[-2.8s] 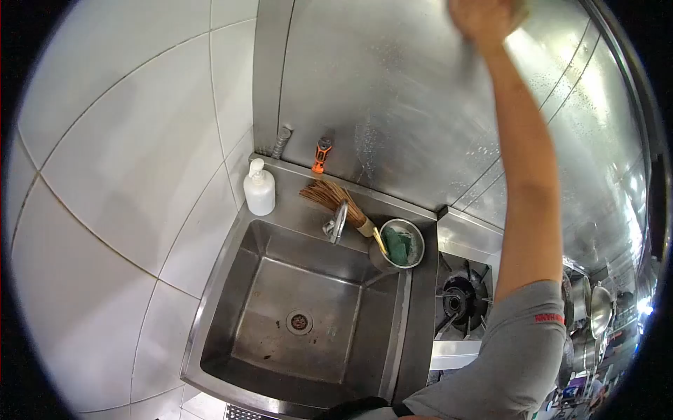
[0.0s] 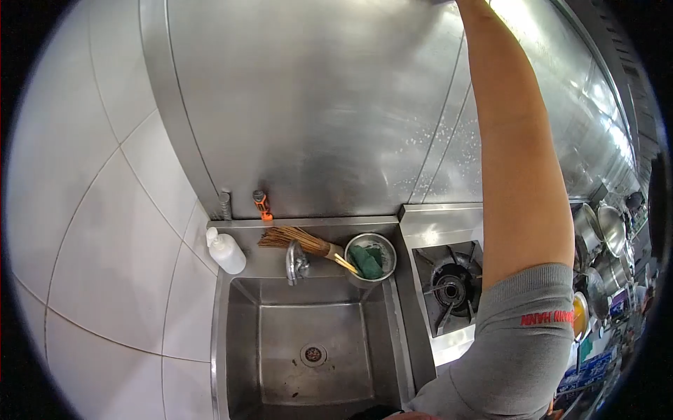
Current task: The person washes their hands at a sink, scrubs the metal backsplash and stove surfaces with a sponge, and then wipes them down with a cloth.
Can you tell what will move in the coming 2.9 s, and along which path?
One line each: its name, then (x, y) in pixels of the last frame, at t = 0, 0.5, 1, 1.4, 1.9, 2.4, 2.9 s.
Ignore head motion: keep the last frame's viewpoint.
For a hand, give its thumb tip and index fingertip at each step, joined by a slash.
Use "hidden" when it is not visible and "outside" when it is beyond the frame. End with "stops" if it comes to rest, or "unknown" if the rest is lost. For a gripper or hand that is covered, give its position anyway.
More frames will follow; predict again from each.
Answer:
beige cloth: hidden (451, 71) (410, 132) (406, 98) (362, 209) (300, 203) (377, 19)

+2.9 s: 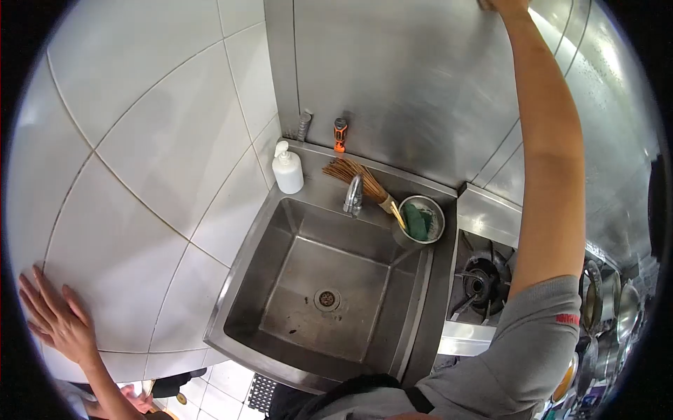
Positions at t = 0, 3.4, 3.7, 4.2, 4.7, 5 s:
beige cloth: (490, 4) (430, 172) (362, 298) outside outside outside
left hand: (56, 286)/(33, 266) (66, 320)/(40, 284) (72, 320)/(41, 298) outside/(250, 404) outside outside
right hand: outside (447, 164)/(431, 160) (410, 275)/(375, 264) outside outside outside

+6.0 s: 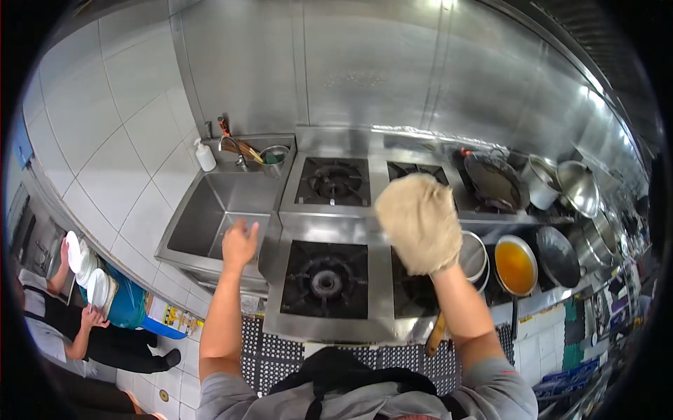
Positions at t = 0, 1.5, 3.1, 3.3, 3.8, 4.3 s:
beige cloth: (419, 223) hidden (361, 77) (369, 107) (469, 122) (413, 118)

